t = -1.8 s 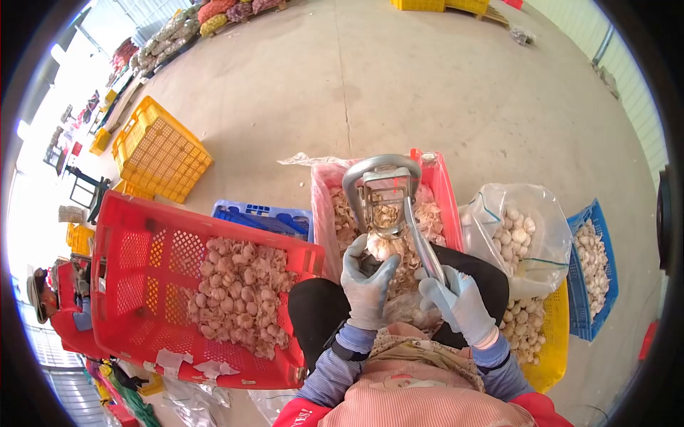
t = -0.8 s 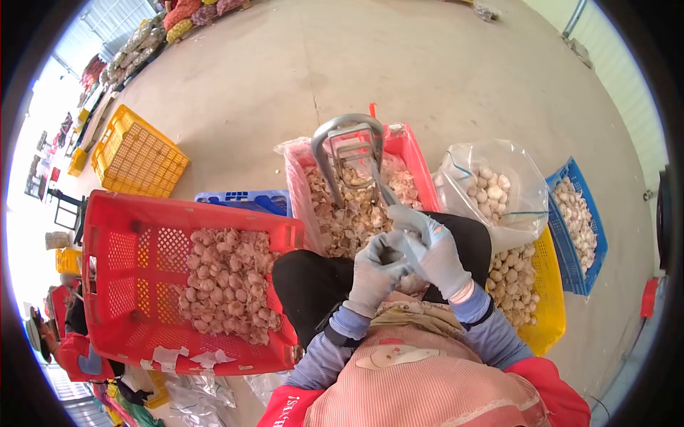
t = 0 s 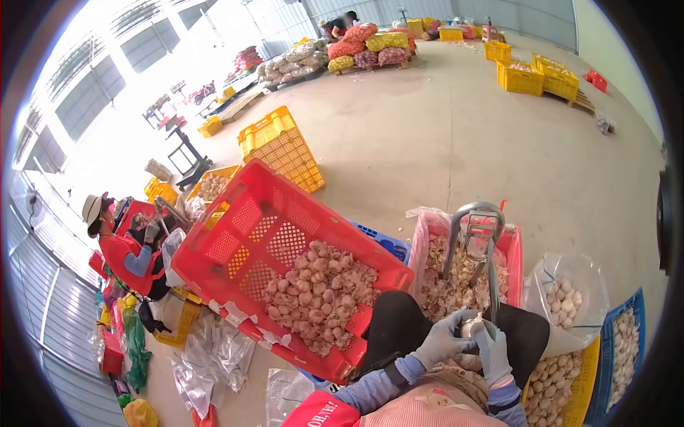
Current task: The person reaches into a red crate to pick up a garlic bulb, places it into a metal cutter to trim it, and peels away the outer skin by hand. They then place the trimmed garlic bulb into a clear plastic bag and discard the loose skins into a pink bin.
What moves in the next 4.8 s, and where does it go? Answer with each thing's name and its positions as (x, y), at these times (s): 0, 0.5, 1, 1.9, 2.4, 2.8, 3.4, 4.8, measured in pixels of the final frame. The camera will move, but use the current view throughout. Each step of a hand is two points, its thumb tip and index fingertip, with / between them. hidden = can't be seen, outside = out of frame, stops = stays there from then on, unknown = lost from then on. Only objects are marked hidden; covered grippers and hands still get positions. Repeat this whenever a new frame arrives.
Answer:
garlic bulb: (472, 328) (474, 336) (474, 341) (464, 364) (457, 347) (538, 319) hidden hidden
left hand: (476, 341)/(474, 312) (471, 350)/(473, 319) (476, 353)/(474, 325) (463, 379)/(463, 349) (450, 352)/(459, 344) (495, 328)/(498, 326) (309, 281)/(308, 279) (410, 271)/(408, 249)
right hand: (477, 326)/(475, 321) (477, 331)/(472, 339) (492, 323)/(478, 333) (480, 355)/(476, 360) (472, 356)/(476, 345) (549, 318)/(546, 319) (487, 280)/(497, 266) (483, 290)/(483, 289)

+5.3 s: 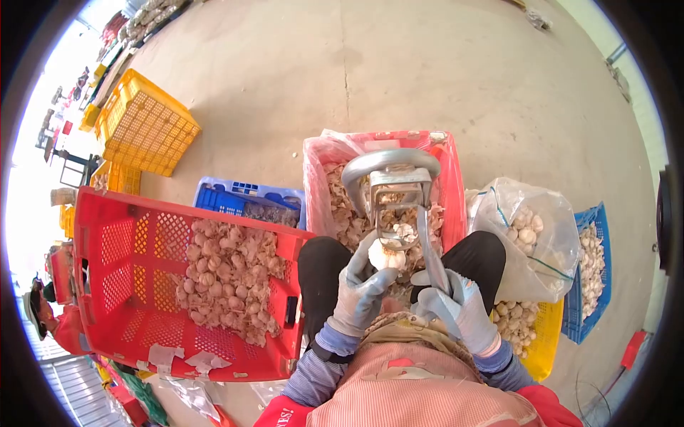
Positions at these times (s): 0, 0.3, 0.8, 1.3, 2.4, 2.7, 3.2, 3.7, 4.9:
metal garlic cutter lever: (430, 254) (431, 254) (424, 247) (427, 259) (425, 233) (426, 250) (426, 250) (426, 250) (441, 242)
garlic bulb: (387, 254) (391, 253) (390, 278) (426, 303) (384, 261) (407, 308) (432, 316) (411, 323) hidden
left hand: (392, 270)/(382, 231) (397, 268)/(385, 238) (387, 290)/(393, 264) (398, 323)/(409, 306) (391, 269)/(381, 237) (406, 329)/(407, 285) (408, 320)/(407, 309) (417, 341)/(414, 299) (234, 268)/(215, 267)
right hand: (424, 292)/(421, 285) (430, 298)/(426, 290) (429, 306)/(437, 273) (446, 290)/(420, 292) (426, 270)/(437, 244) (415, 304)/(407, 298) (451, 294)/(424, 316) (419, 308)/(413, 323) (449, 249)/(452, 234)

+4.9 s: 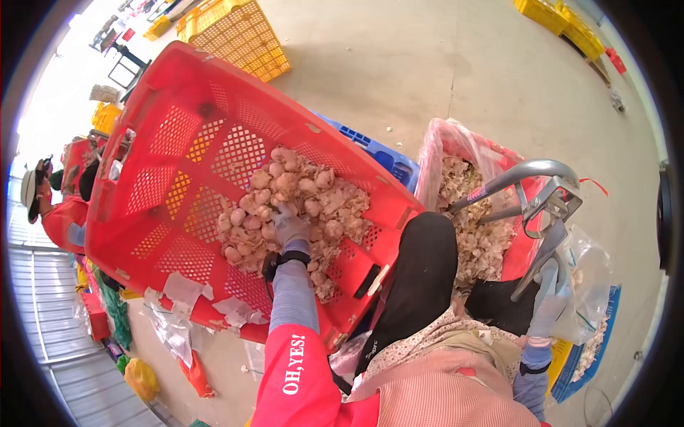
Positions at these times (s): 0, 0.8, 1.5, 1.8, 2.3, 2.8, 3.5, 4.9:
metal garlic cutter lever: (543, 256) (546, 264) (541, 259) (536, 250) (535, 260) (535, 260) (556, 275) (545, 249)
garlic bulb: hidden (500, 254) (520, 247) (519, 252) (512, 318) (512, 307) (505, 262) hidden
left hand: (303, 215)/(281, 207) (507, 271)/(496, 232) (529, 257)/(520, 239) (524, 268)/(518, 241) (502, 343)/(514, 311) (510, 342)/(516, 319) (512, 272)/(503, 247) (257, 182)/(252, 172)
right hand: (552, 262)/(552, 252) (546, 295)/(534, 286) (541, 299)/(536, 287) (539, 281)/(550, 262) (533, 292)/(514, 289) (528, 296)/(505, 294) (566, 292)/(547, 281) (523, 263)/(520, 251)

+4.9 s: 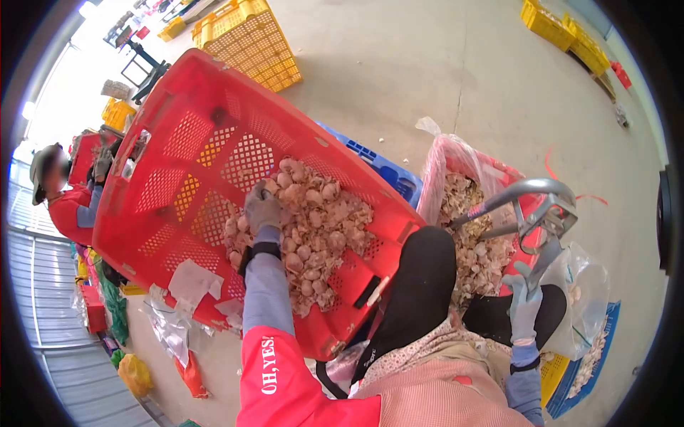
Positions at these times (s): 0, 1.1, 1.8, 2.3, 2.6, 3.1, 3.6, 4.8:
metal garlic cutter lever: (542, 265) (554, 284) (534, 271) (533, 279) (533, 279) (533, 279) (533, 279) (541, 277)
garlic bulb: hidden (506, 267) (511, 254) (512, 310) (503, 329) (505, 327) (519, 335) (512, 266)
left hand: (265, 190)/(261, 181) (515, 278)/(503, 251) (522, 261)/(510, 245) (514, 315)/(510, 294) (495, 312)/(499, 311) (495, 313)/(498, 318) (504, 334)/(501, 329) (518, 279)/(507, 250)
right hand: (520, 278)/(517, 267) (557, 313)/(537, 300) (519, 296)/(522, 288) (516, 323)/(516, 302) (521, 335)/(499, 324) (519, 337)/(503, 322) (535, 343)/(506, 331) (532, 313)/(523, 306)

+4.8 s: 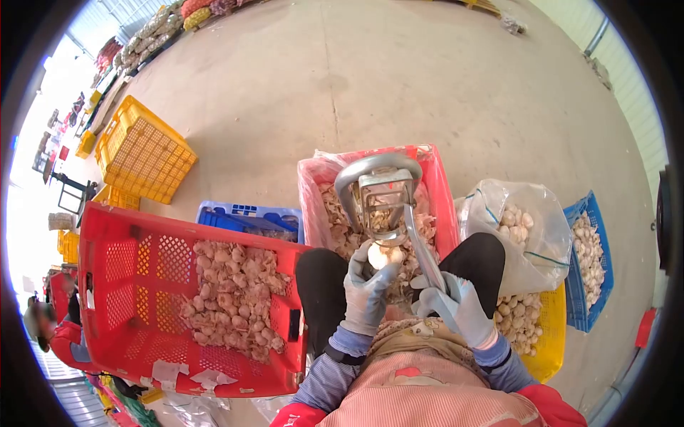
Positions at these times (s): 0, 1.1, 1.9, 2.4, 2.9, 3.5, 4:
metal garlic cutter lever: (422, 251) (423, 252) (418, 253) (418, 253) (418, 253) (418, 253) (428, 238)
garlic bulb: (385, 255) (384, 255) (419, 291) (431, 307) (438, 321) hidden hidden
left hand: (393, 266)/(376, 241) (384, 266)/(378, 242) (424, 306)/(410, 275) (426, 324)/(419, 296) (414, 310)/(429, 309) (212, 308)/(214, 305) (238, 261)/(225, 262)
right hand: (425, 291)/(418, 286) (436, 293)/(424, 289) (417, 304)/(424, 276) (448, 294)/(421, 299) (462, 295)/(420, 294) (531, 233)/(532, 218) (416, 238)/(417, 232)

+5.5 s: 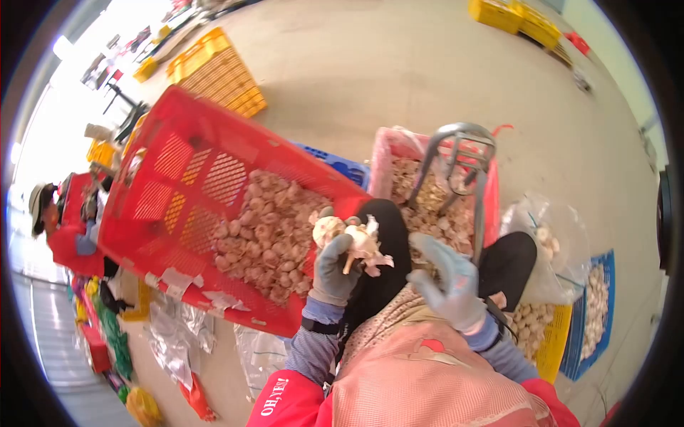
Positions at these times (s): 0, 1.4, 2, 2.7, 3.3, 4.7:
metal garlic cutter lever: (479, 219) (489, 209) (474, 211) (480, 215) (494, 218) (485, 216)
garlic bulb: (329, 232) (452, 209) (454, 205) (457, 252) (447, 214) (415, 255)
left hand: (343, 242)/(334, 208) (461, 221)/(451, 198) (460, 210)/(451, 196) (455, 262)/(445, 229) (454, 223)/(445, 205) (403, 229)/(415, 216)
right hand: (415, 277)/(423, 239) (479, 247)/(475, 243) (460, 235)/(470, 223) (476, 234)/(449, 249) (506, 220)/(479, 227) (442, 278)/(454, 243)

